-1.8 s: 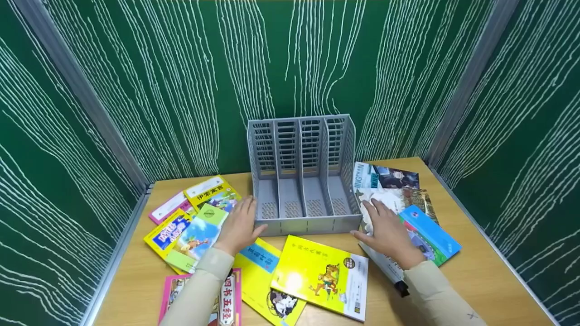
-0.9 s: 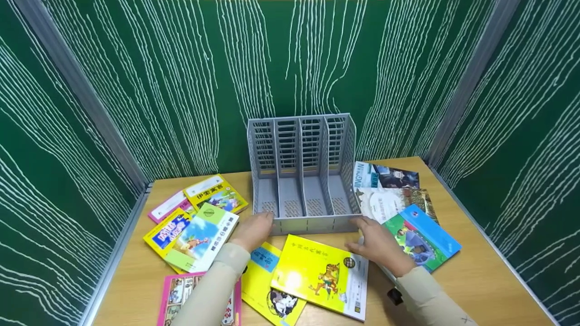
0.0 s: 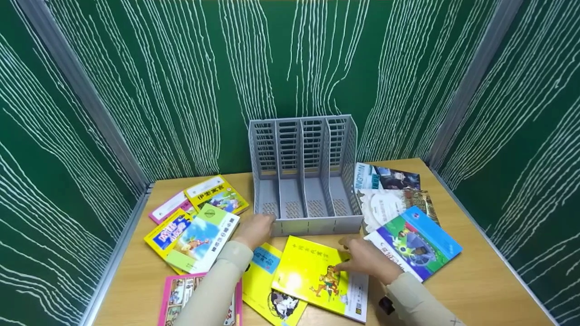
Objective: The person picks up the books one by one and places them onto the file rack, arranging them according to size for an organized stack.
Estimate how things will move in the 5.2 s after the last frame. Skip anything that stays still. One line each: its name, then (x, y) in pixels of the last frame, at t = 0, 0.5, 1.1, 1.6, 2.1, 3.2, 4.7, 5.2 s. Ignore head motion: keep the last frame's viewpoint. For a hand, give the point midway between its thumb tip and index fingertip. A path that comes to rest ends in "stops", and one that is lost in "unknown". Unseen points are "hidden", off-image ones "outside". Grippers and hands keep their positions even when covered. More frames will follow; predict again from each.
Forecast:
yellow book with tiger illustration: (322, 277) (321, 277) (322, 278) (323, 278) (323, 275) (330, 244) (314, 228) (310, 227)
left hand: (285, 223) (286, 222) (284, 224) (284, 224) (285, 223) (287, 222) (309, 219) (305, 217)
right hand: (348, 255) (347, 260) (348, 265) (347, 263) (347, 263) (355, 236) (346, 225) (342, 223)

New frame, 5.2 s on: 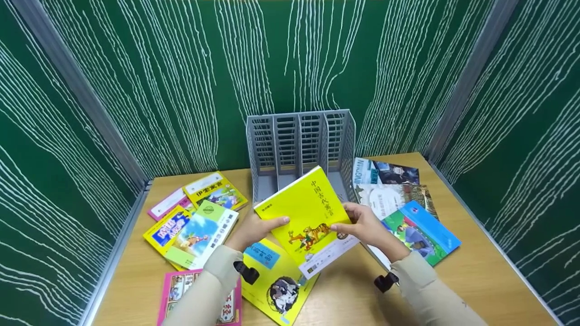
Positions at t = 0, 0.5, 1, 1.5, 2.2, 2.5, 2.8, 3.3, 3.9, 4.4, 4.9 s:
yellow book with tiger illustration: (308, 222) (280, 202) (245, 181) (235, 174) (247, 162) (254, 166) (257, 167) (253, 170) (252, 166) (253, 168) (254, 171)
left hand: (303, 213) (274, 199) (240, 187) (234, 182) (255, 168) (263, 167) (267, 170) (265, 173) (264, 170) (264, 161) (264, 144)
right hand: (340, 218) (343, 205) (345, 208) (340, 213) stops

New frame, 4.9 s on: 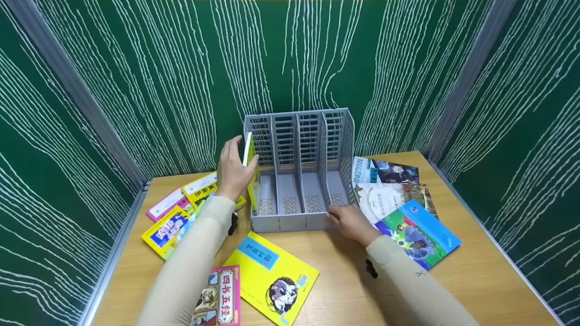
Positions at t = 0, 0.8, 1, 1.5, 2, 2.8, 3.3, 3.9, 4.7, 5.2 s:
yellow book with blue title label: (271, 276) (271, 276) (271, 276) (271, 276) (271, 276) (271, 276) (271, 277) (294, 274) (317, 263) (324, 239)
left hand: (262, 144) (274, 171) (277, 180) (285, 206) (283, 217) (281, 217) (282, 216) (281, 218) (280, 218) (283, 205)
right hand: (341, 215) (333, 212) (329, 218) (318, 241) (311, 259) (307, 273) (307, 273) (333, 268) (352, 255) (357, 240)

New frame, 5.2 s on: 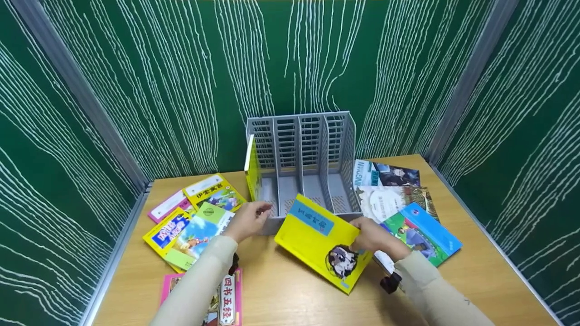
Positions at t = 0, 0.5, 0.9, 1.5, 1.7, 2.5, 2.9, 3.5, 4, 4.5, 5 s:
yellow book with blue title label: (325, 242) (321, 213) (317, 206) (305, 212) (303, 209) (265, 175) (248, 163) (250, 165) (259, 164) (262, 169) (263, 171)
left hand: (284, 207) (282, 203) (292, 200) (298, 201) (295, 199) (260, 175) (250, 169) (258, 172) (271, 176) (275, 178) (276, 179)
right hand: (359, 242) (357, 222) (350, 216) (340, 223) (338, 220) (344, 203) (341, 209) (342, 217) stops

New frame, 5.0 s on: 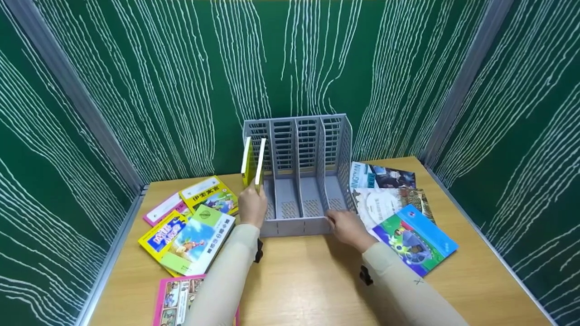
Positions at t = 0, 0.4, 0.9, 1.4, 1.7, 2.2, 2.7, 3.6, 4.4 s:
left hand: (273, 182) (273, 185) (269, 194) (266, 195) (274, 200) (289, 212) (287, 223) stops
right hand: (339, 219) (340, 219) (339, 220) (339, 220) (337, 213) (372, 198) (406, 200) (430, 222) (432, 226)

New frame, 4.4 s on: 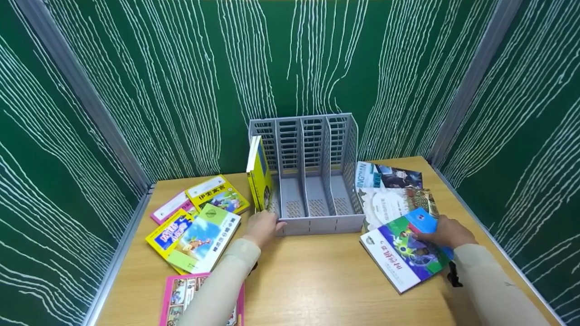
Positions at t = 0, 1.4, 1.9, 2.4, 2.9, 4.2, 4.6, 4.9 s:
blue, green and white book: (411, 247) (415, 227) (421, 220) (423, 200) (415, 176) (371, 176) (351, 184) (341, 187)
left hand: (292, 223) (292, 223) (292, 223) (292, 223) (292, 223) (310, 188) (315, 186) (314, 185)
right hand: (439, 227) (440, 198) (443, 193) (450, 180) (453, 163) (412, 164) (390, 172) (381, 174)

